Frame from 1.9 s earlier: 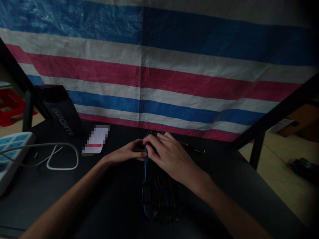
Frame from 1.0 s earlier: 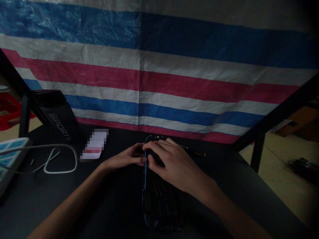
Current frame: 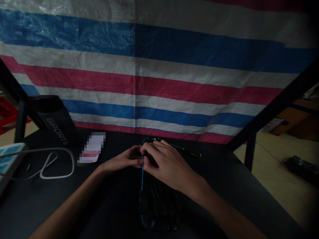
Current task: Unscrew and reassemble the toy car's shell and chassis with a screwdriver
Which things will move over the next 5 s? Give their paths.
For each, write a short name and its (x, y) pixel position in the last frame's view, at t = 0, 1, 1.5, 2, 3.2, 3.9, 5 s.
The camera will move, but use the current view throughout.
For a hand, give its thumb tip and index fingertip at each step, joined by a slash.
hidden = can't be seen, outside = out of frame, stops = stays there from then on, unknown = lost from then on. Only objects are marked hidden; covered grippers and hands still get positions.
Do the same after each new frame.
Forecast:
right hand: (145, 158)/(143, 158) (143, 160)/(141, 158) (144, 159)/(140, 156) (142, 158)/(142, 157) (147, 155)/(145, 153) (146, 155)/(143, 154) (146, 156)/(141, 151)

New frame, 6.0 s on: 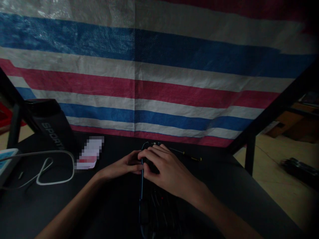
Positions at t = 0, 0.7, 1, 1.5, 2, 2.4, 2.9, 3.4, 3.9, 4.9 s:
right hand: (144, 165)/(140, 163) (144, 162)/(139, 161) (144, 163)/(139, 161) (142, 166)/(136, 163) (144, 165)/(137, 160) (145, 165)/(135, 155) (144, 167)/(136, 161) (144, 165)/(142, 161) (144, 165)/(140, 161) (149, 167)/(145, 162)

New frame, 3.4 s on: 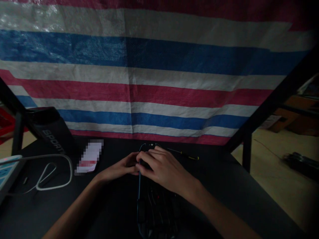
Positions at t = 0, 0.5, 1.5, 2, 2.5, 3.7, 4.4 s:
right hand: (140, 167)/(138, 163) (140, 167)/(135, 164) (144, 168)/(140, 164) (146, 162)/(142, 160) (144, 164)/(139, 162) (140, 166)/(134, 161) (142, 164)/(139, 160)

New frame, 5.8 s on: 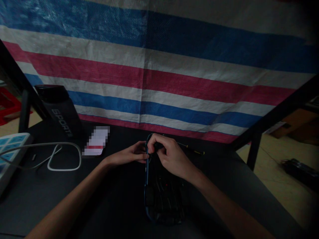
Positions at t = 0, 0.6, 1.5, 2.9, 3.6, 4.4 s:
small black-handled screwdriver: (157, 148) (150, 148) (159, 147) (191, 157) (193, 178) (193, 178)
left hand: (149, 158)/(152, 149) (149, 157)/(151, 149) (150, 157)/(152, 147) (149, 156)/(151, 143) (149, 155)/(151, 142) (152, 155)/(153, 141)
right hand: (163, 154)/(154, 154) (147, 151)/(144, 149) (158, 154)/(155, 150) (184, 138)/(180, 145) (174, 144)/(171, 141) (148, 141)/(156, 133)

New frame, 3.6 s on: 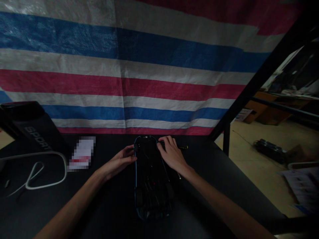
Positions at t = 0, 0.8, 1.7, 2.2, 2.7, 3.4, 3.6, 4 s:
blue toy car shell: (137, 176) (139, 178) (149, 177) (150, 177) (150, 174) (150, 173) (150, 173) (150, 175)
black toy car chassis: (152, 175) (155, 178) (167, 170) (184, 167) (181, 172) (182, 176) stops
right hand: (159, 145)/(157, 143) (134, 147)/(142, 137) (159, 148)/(156, 142) (189, 152)/(183, 149) (187, 156)/(183, 152) stops

